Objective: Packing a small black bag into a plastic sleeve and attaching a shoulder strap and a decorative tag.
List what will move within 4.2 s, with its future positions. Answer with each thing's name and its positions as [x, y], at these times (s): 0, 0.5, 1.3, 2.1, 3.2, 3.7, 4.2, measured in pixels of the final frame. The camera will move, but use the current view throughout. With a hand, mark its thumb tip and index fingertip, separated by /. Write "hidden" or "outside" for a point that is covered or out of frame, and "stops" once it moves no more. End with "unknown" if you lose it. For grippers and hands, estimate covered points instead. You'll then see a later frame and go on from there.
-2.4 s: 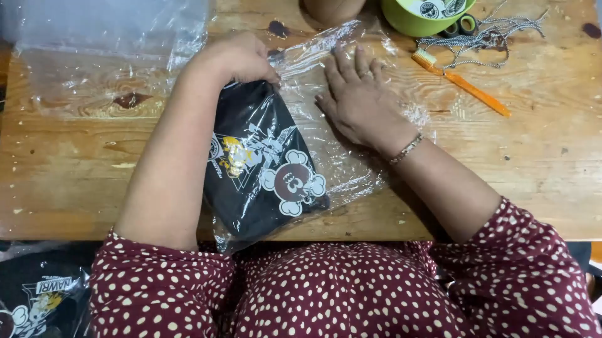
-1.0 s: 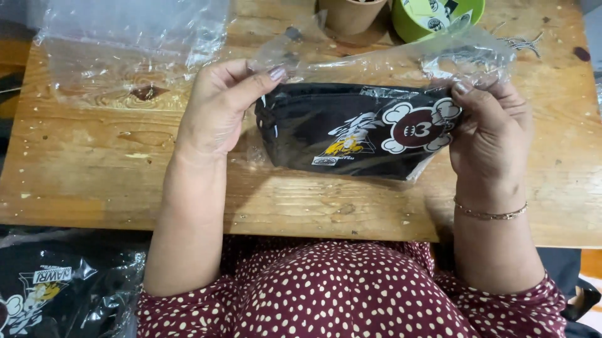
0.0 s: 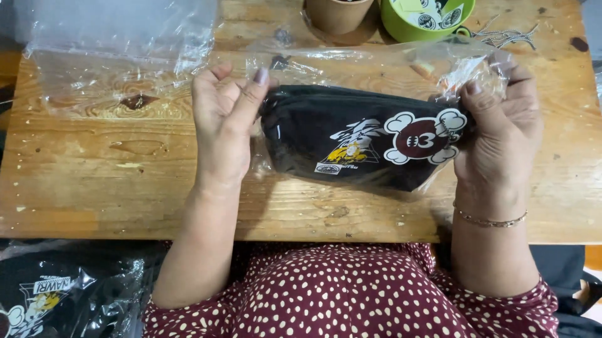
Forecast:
black bag in clear plastic sleeve: [362, 137] [364, 160] [347, 196] [346, 195] [351, 138] [328, 106] [319, 131]
left hand: [261, 79]/[230, 65] [286, 104]/[260, 59] [256, 127]/[260, 110] [246, 128]/[252, 110] [254, 135]/[250, 143] [249, 136]/[233, 82] [273, 152]/[229, 103]
right hand: [467, 85]/[499, 61] [468, 107]/[524, 87] [467, 153]/[441, 141] [431, 216]/[433, 175] [437, 97]/[428, 104] [427, 95]/[432, 61] [387, 141]/[412, 89]

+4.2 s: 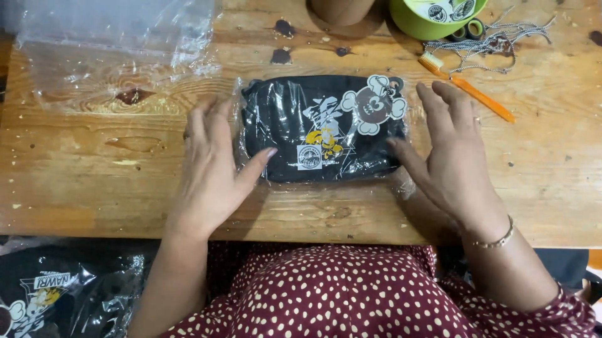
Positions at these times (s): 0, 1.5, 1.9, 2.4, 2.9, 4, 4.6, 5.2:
left hand: [274, 151]/[228, 99] [333, 149]/[316, 90] [325, 132]/[314, 82] [324, 139]/[317, 88] [324, 139]/[316, 91] [324, 139]/[315, 95] [325, 139]/[314, 96] [322, 140]/[307, 87]
right hand: [393, 140]/[422, 86] [356, 170]/[361, 111] [324, 135]/[332, 82] [325, 144]/[330, 92] [323, 144]/[330, 94] [323, 146]/[331, 95] [324, 146]/[330, 97] [328, 144]/[331, 95]

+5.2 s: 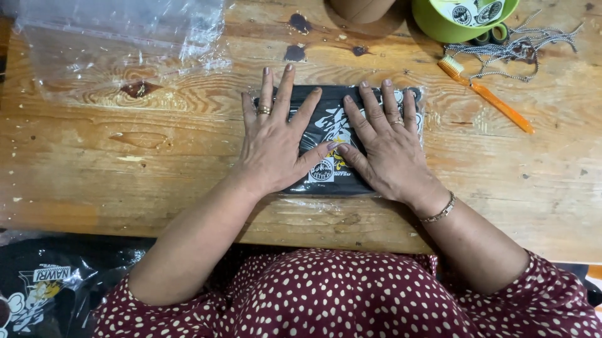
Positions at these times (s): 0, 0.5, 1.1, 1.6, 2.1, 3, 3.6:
black bag in clear plastic sleeve: [337, 140] [337, 140] [336, 139] [298, 187] [254, 200] outside outside
left hand: [334, 143]/[320, 87] [328, 137]/[308, 77] [274, 124]/[227, 83] [243, 191]/[220, 169] [216, 203]/[201, 182] outside outside
right hand: [339, 148]/[345, 98] [373, 141]/[390, 92] [389, 140]/[427, 108] [365, 141]/[371, 101] [332, 178]/[365, 187] [99, 336]/[46, 301] outside

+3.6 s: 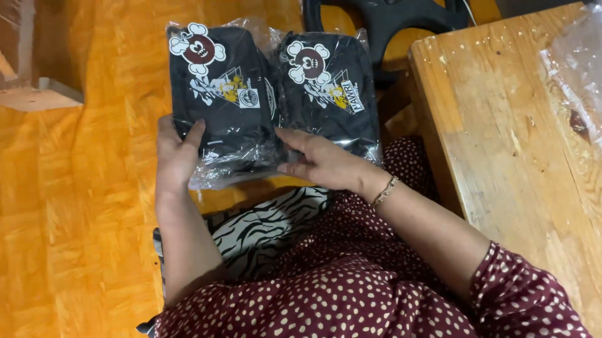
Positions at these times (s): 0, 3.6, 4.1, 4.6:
right hand: [283, 169]/[274, 131] outside outside outside

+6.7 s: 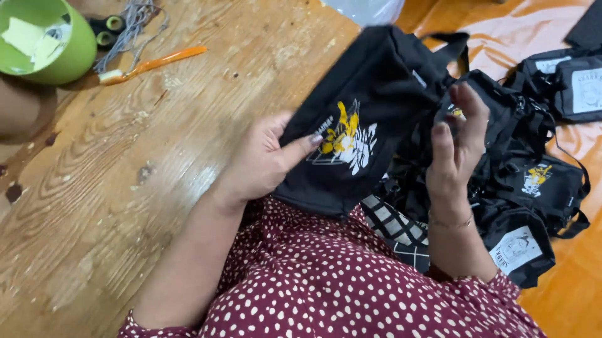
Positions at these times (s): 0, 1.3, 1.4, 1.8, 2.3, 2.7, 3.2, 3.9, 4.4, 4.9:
black printed bag with strap and tag: [357, 122] [114, 200] [107, 210] [14, 265] outside [20, 281] [58, 276] [117, 305] [109, 296] [78, 307]
small white NAWRI sticker: hidden hidden hidden [385, 176] [222, 198] [143, 229] [129, 231] [146, 187] [185, 147] [100, 152]
left hand: [326, 134]/[332, 121] [68, 228]/[35, 189] [60, 240]/[31, 196] outside outside [93, 273]/[35, 283] [101, 287]/[100, 281] [106, 259]/[102, 249] [59, 266]/[72, 256] [72, 244]/[70, 249]
right hand: [436, 130]/[456, 90] [368, 178]/[372, 177] [370, 178]/[373, 180] [375, 170]/[385, 172] [204, 199]/[200, 197] [131, 247]/[123, 231] [116, 257]/[110, 240] [138, 214]/[123, 200] [177, 167]/[173, 149] [79, 180]/[79, 168]

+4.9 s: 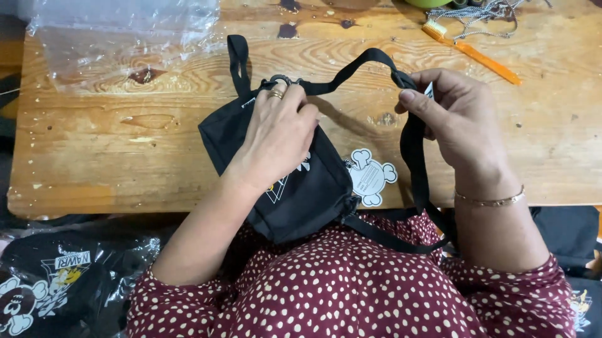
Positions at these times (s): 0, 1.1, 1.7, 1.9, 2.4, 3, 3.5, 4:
black printed bag with strap and tag: [277, 164] [286, 161] [279, 161] [276, 160] [282, 142] [315, 88] [315, 100] [319, 109]
small white NAWRI sticker: [429, 92] [353, 56] [390, 134] hidden hidden hidden hidden hidden
left hand: [314, 118]/[307, 119] [344, 111]/[335, 102] [331, 48]/[333, 49] [351, 71]/[326, 49] [317, 112]/[306, 121] [336, 63]/[320, 76] [341, 72]/[329, 84] [344, 84]/[332, 92]
right hand: [402, 96]/[406, 87] [329, 59]/[321, 50] [354, 163]/[353, 144] [378, 112]/[382, 118] [376, 107]/[382, 90] [357, 53]/[362, 59] [344, 110]/[348, 108] [345, 113]/[345, 112]

